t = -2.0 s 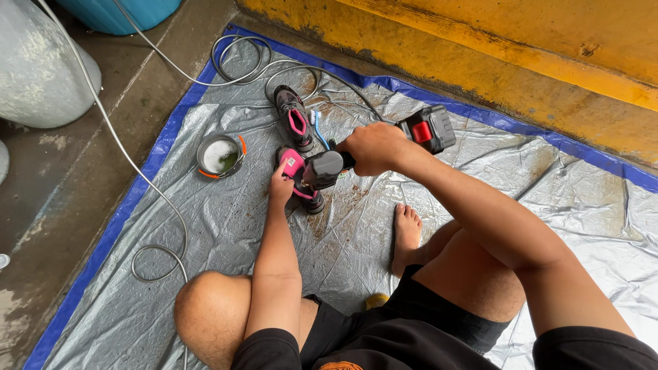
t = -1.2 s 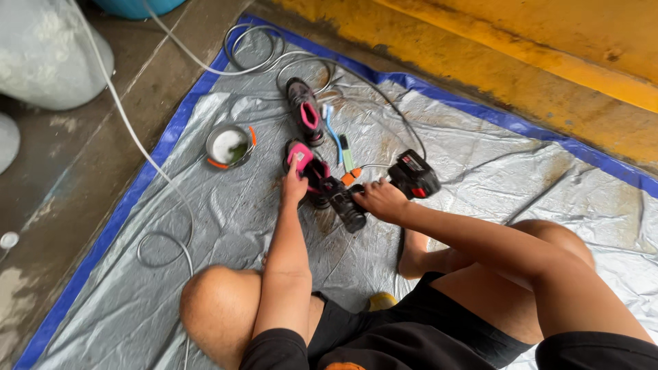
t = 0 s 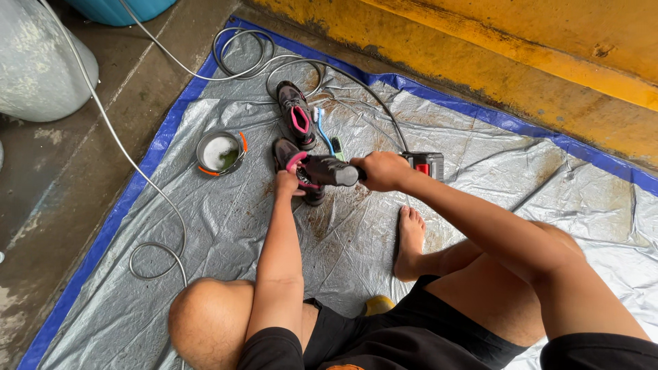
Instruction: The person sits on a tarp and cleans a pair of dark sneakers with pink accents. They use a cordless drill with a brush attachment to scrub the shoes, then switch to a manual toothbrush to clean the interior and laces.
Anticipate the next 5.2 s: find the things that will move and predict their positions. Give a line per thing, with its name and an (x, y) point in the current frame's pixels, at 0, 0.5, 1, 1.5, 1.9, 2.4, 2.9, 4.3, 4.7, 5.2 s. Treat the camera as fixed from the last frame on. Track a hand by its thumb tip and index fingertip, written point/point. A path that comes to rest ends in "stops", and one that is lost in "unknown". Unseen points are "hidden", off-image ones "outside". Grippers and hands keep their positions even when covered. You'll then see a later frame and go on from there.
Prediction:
dark sneaker with pink lining: (296, 169) (287, 146) (283, 151) (301, 172) (304, 169) stops
black cordless pressure washer gun with red battery latch: (368, 170) (376, 169) (376, 171) (387, 174) (403, 169) (414, 166) (411, 159) (397, 153) (392, 157) (381, 161)
left hand: (294, 163)/(294, 174) (288, 169)/(283, 162) (284, 159)/(280, 161) (304, 163)/(296, 158) (317, 164)/(307, 161) (319, 167)/(309, 164) (306, 162)/(306, 165) (306, 180)/(294, 174) (301, 171)/(292, 167) (294, 168)/(298, 162)
right hand: (361, 183)/(350, 169) (372, 182)/(359, 166) (371, 184)/(354, 169) (379, 186)/(367, 173) (395, 181)/(389, 172) (402, 182)/(401, 172) (399, 174)/(397, 163) (385, 172)/(384, 158) (382, 172)/(378, 163) (375, 172)/(363, 167)

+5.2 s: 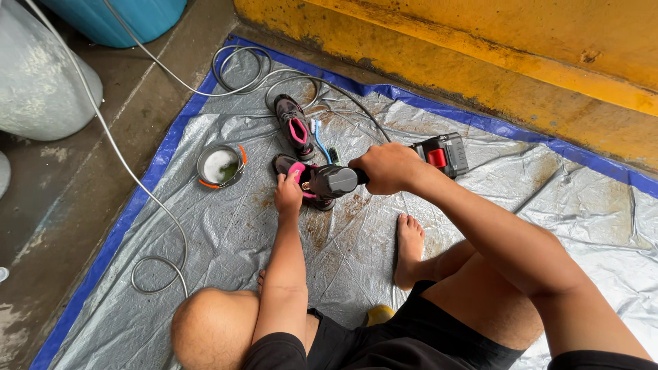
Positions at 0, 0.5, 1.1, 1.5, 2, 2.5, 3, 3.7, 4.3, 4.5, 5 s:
dark sneaker with pink lining: (299, 180) (298, 180) (285, 175) (285, 176) (286, 181) (282, 176) (286, 180) (262, 143) (276, 163) (269, 160) (255, 146)
black cordless pressure washer gun with red battery latch: (377, 173) (374, 169) (369, 165) (372, 165) (363, 172) (378, 144) (379, 143) (389, 153) (389, 162) (395, 155) (386, 167)
left hand: (293, 181)/(297, 176) (293, 187)/(286, 165) (277, 186)/(280, 163) (282, 187)/(279, 164) (281, 170)/(266, 164) (290, 162)/(280, 178) (289, 177)/(279, 188) (265, 169)/(261, 161) (280, 186)/(280, 185) (276, 181)/(277, 183) (260, 168)/(262, 167)
right hand: (371, 183)/(360, 179) (369, 180)/(359, 174) (361, 180)/(356, 170) (364, 181)/(357, 169) (354, 187)/(350, 174) (362, 159)/(370, 148) (363, 159)/(367, 146) (371, 171)/(378, 157) (370, 178)/(371, 159) (377, 172)/(382, 156) (372, 186)/(375, 171)

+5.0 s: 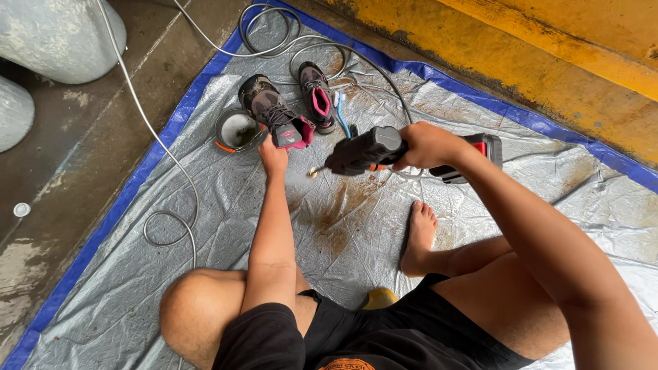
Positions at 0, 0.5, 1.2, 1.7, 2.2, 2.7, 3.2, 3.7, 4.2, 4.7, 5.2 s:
dark sneaker with pink lining: (275, 112) (296, 132) (308, 160) (311, 161) (310, 162) (308, 151) (309, 157) (299, 159) (298, 163) stops
black cordless pressure washer gun with red battery latch: (409, 151) (430, 144) (435, 125) (416, 128) (417, 127) (409, 123) (414, 117) (410, 122) (394, 138) (388, 141) (395, 137)
left hand: (277, 136)/(280, 136) (292, 149)/(298, 151) (302, 158)/(299, 140) (306, 162)/(305, 153) (305, 162)/(300, 156) (331, 158)/(309, 162) (303, 159)/(298, 157) (285, 163)/(279, 159) (283, 163)/(271, 158) (287, 164)/(276, 157) (294, 158)/(279, 153)
right hand: (392, 169)/(397, 154) (416, 165)/(416, 152) (413, 142)/(425, 128) (392, 147)/(406, 131) (392, 144)/(407, 128) (388, 140)/(399, 126) (390, 134)/(404, 119) (386, 141)/(400, 125) (371, 161)/(385, 144) (369, 163)/(379, 146) (371, 159)/(387, 143)

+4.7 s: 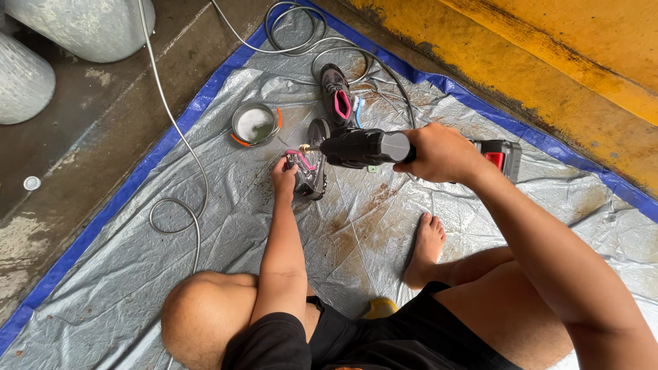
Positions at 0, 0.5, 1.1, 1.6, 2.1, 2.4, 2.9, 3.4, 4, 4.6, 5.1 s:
dark sneaker with pink lining: (311, 166) (316, 166) (322, 159) (320, 159) (320, 160) (313, 154) (308, 176) (312, 177) (315, 162) (319, 171) (319, 172)
black cordless pressure washer gun with red battery latch: (413, 151) (421, 147) (435, 146) (432, 157) (432, 150) (447, 135) (444, 152) (457, 148) (438, 174) (433, 165) (434, 170)
left hand: (300, 164)/(289, 156) (308, 159)/(294, 153) (317, 158)/(314, 139) (315, 155)/(298, 158) (315, 159)/(300, 160) (310, 158)/(308, 149) (315, 205)/(302, 185) (304, 186)/(290, 199) (308, 174)/(307, 178) (314, 179)/(315, 184) (314, 179)/(313, 185)
right hand: (392, 171)/(403, 155) (395, 167)/(411, 153) (410, 169)/(431, 153) (410, 178)/(422, 159) (406, 167)/(415, 150) (422, 152)/(436, 133) (416, 172)/(434, 156) (435, 162)/(447, 148) (420, 187)/(417, 170) (411, 176)/(423, 162) (409, 184)/(425, 171)

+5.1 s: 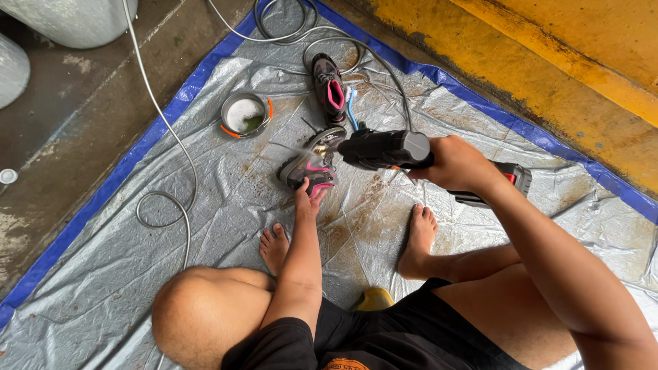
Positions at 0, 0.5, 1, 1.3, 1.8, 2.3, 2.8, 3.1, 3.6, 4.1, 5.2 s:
dark sneaker with pink lining: (311, 164) (311, 164) (312, 162) (313, 162) (312, 161) (310, 167) (310, 166) (311, 150) (301, 129) (302, 134) (307, 153)
black cordless pressure washer gun with red battery latch: (430, 160) (421, 162) (422, 161) (430, 165) (427, 165) (403, 168) (423, 148) (444, 133) (456, 135) (461, 135) (422, 207)
left hand: (307, 172)/(306, 178) (303, 172)/(302, 178) (288, 181)/(296, 182) (308, 173)/(287, 179) (303, 183)/(279, 171) (284, 169)/(281, 174) (303, 155)/(288, 171) (316, 146)/(286, 142) (310, 120)/(280, 92) (296, 153)/(282, 132) (304, 184)/(286, 163)
right hand: (405, 174)/(421, 161) (398, 177)/(411, 163) (401, 177)/(414, 162) (408, 181)/(423, 165) (408, 181)/(416, 165) (382, 183)/(385, 164) (397, 163)/(413, 149) (416, 151)/(437, 137) (434, 158)/(449, 147) (437, 156)/(445, 141) (405, 219)/(390, 206)

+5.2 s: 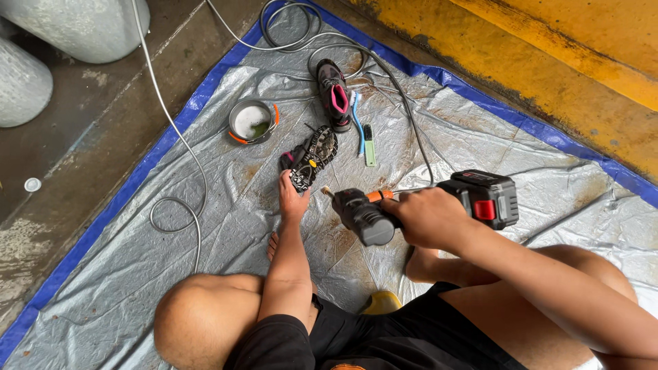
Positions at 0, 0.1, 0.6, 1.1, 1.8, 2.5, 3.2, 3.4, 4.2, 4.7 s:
dark sneaker with pink lining: (311, 158) (309, 159) (295, 156) (306, 158) (308, 160) (309, 156) (307, 155) (308, 159) (300, 149) (300, 149)
black cordless pressure washer gun with red battery latch: (422, 210) (421, 213) (422, 194) (425, 181) (422, 172) (420, 170) (438, 165) (449, 165) (434, 171) (420, 181)
left hand: (308, 189)/(289, 168) (308, 188)/(286, 170) (303, 189)/(272, 181) (312, 184)/(286, 170) (312, 186)/(288, 169) (312, 184)/(288, 167) (295, 163)/(283, 176) (299, 164)/(299, 176) (301, 166)/(285, 176) (304, 165)/(285, 180)
right hand: (404, 221)/(389, 209) (405, 224)/(390, 214) (408, 201)/(389, 191) (409, 190)/(398, 174) (406, 183)/(396, 163) (406, 184)/(398, 160) (416, 178)/(419, 155) (424, 179)/(426, 155) (412, 185)/(420, 170) (400, 196)/(396, 174)

